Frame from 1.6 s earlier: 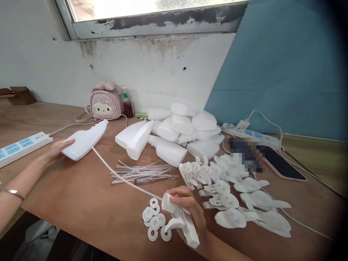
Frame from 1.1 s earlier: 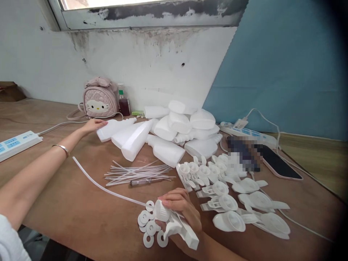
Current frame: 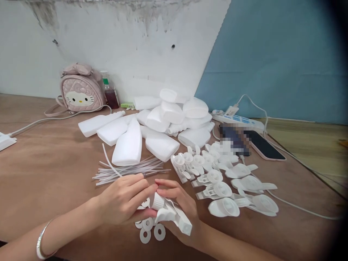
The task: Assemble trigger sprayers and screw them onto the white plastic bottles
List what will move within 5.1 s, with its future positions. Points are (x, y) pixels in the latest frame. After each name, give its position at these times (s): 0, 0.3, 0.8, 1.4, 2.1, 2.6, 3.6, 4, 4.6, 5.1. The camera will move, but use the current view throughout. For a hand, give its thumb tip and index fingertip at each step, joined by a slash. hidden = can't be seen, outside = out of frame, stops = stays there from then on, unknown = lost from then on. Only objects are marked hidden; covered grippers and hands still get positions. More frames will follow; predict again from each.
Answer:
white trigger sprayer head: (171, 212) (171, 204) (172, 211) (171, 210) (173, 204) (172, 212) (168, 195) (167, 193) (167, 207) (166, 211)
thin white dip tube: (114, 170) (117, 172) (110, 184) (117, 177) (99, 177) (118, 170) hidden hidden hidden hidden
clear-handled screwdriver: (139, 177) (139, 177) (139, 177) (139, 177) (139, 177) (140, 177) (142, 177) (141, 180) (136, 189) (172, 198)
left hand: (157, 211)/(160, 190) (149, 203)/(157, 190) (146, 206)/(158, 195) (142, 204)/(161, 195) (136, 194)/(153, 184) (157, 164)/(156, 165) (137, 181)/(136, 183) (134, 180)/(131, 184) (137, 194)/(138, 189) (158, 239)/(160, 193)
right hand: (159, 216)/(160, 195) (156, 209)/(158, 193) (152, 229)/(157, 200) (151, 220)/(154, 201) (154, 217)/(155, 200) (154, 231)/(152, 201) (154, 209)/(163, 191) (156, 207)/(161, 189) (156, 230)/(162, 201) (160, 229)/(160, 203)

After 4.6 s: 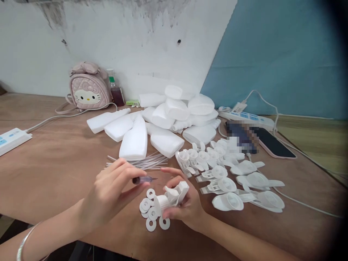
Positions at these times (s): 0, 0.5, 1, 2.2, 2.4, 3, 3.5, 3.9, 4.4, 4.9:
white trigger sprayer head: (171, 198) (171, 201) (153, 176) (150, 181) (151, 179) (151, 181) (153, 183) (153, 183) (152, 183) (155, 185)
clear-handled screwdriver: (143, 180) (176, 190) (214, 191) (183, 208) (176, 222) (182, 223) (193, 191) (192, 184) (196, 198) (184, 223)
left hand: (144, 185)/(145, 180) (163, 225)/(165, 185) (153, 178)/(152, 168) (156, 186)/(156, 177) (154, 184)/(155, 176) (154, 186)/(156, 178) (155, 190)/(157, 179) (155, 190)/(159, 178) stops
right hand: (161, 218)/(167, 193) (165, 217)/(165, 194) (187, 189)/(188, 191) (167, 191)/(164, 199) (166, 197)/(162, 204) (166, 199)/(167, 210) (171, 192)/(175, 197) (172, 186)/(174, 189) (173, 192)/(173, 198) (168, 202)/(166, 211)

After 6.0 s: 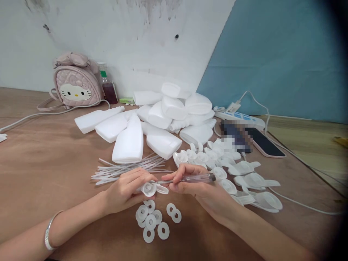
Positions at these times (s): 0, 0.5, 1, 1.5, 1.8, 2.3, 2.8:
white trigger sprayer head: (152, 188) (155, 196) (153, 192) (154, 190) (154, 187) (160, 179) (177, 179)
clear-handled screwdriver: (191, 178) (188, 179) (184, 183) (185, 204) (184, 213) (158, 224) (163, 218)
left hand: (153, 197)/(158, 185) (155, 201)/(164, 187) (149, 193)/(163, 192) (152, 194)/(162, 192) (150, 192)/(161, 188) (166, 182)/(168, 169) (186, 176)/(171, 170)
right hand: (171, 187)/(177, 186) (169, 186)/(175, 185) (165, 188)/(171, 189) (164, 202)/(167, 206) (165, 211)/(167, 216) (166, 247)/(169, 260) (174, 258)/(172, 257)

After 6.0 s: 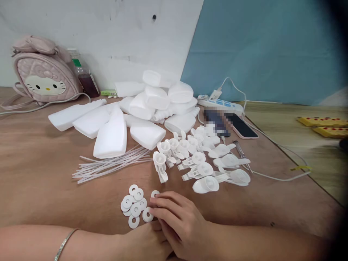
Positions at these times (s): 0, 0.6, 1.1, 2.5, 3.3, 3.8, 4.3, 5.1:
white trigger sprayer head: (160, 165) (160, 165) (160, 165) (160, 165) (160, 165) (149, 186) (147, 181) (150, 182)
white ring washer: hidden (161, 203) (170, 167) (161, 157) hidden hidden (147, 180) (147, 182)
right hand: (166, 217)/(153, 213) (164, 208)/(158, 211) (173, 163)/(172, 171) (163, 152)/(161, 160) (161, 155)/(155, 158) (155, 177)/(150, 186) (153, 190)/(146, 178) (154, 186)/(145, 186)

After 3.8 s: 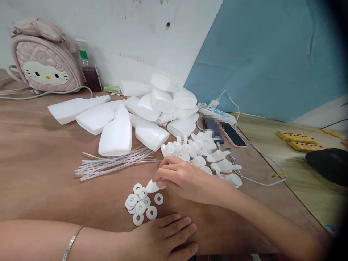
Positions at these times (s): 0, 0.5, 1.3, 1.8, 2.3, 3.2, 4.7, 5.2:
white trigger sprayer head: (155, 186) (154, 181) (155, 182) (152, 180) (152, 180) (152, 175) (145, 163) (144, 161)
white ring washer: hidden (155, 180) (154, 181) (151, 179) (152, 180) (152, 174) (141, 162) (140, 160)
white ring washer: hidden hidden hidden hidden hidden hidden (144, 193) (139, 188)
left hand: (182, 252)/(196, 245) (172, 236)/(178, 231) (147, 184)/(154, 184) (146, 183)/(152, 181) (146, 184)/(151, 181) (148, 180)/(154, 171) (141, 167)/(144, 160) (138, 165)/(141, 158)
right hand: (165, 177)/(159, 186) (161, 189)/(156, 178) (161, 186)/(153, 185) (159, 183)/(153, 183) (157, 186)/(151, 183) (153, 183)/(150, 173) (147, 195)/(142, 190) (140, 191)/(138, 189)

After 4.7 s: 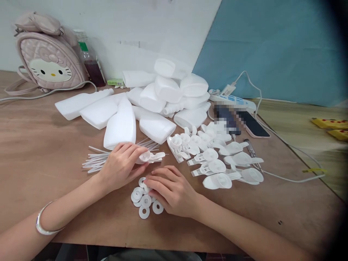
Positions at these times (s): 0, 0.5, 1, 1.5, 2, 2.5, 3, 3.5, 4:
white ring washer: (148, 187) (143, 182) (144, 185) (145, 190) (150, 187) (151, 188) (152, 189) (153, 183) (147, 189)
left hand: (145, 161)/(147, 153) (141, 159)/(144, 152) (141, 161)/(145, 155) (142, 163)/(145, 157) (143, 162)/(146, 157) (144, 162)/(146, 161) (144, 162)/(147, 161) (144, 161)/(149, 156) (145, 163)/(147, 151)
right hand: (152, 190)/(146, 184) (145, 186)/(142, 184) (145, 187)/(144, 183) (147, 193)/(144, 185) (151, 189)/(147, 184) (155, 190)/(146, 184) (154, 189)/(146, 182) (153, 188)/(150, 182) (149, 192)/(147, 186)

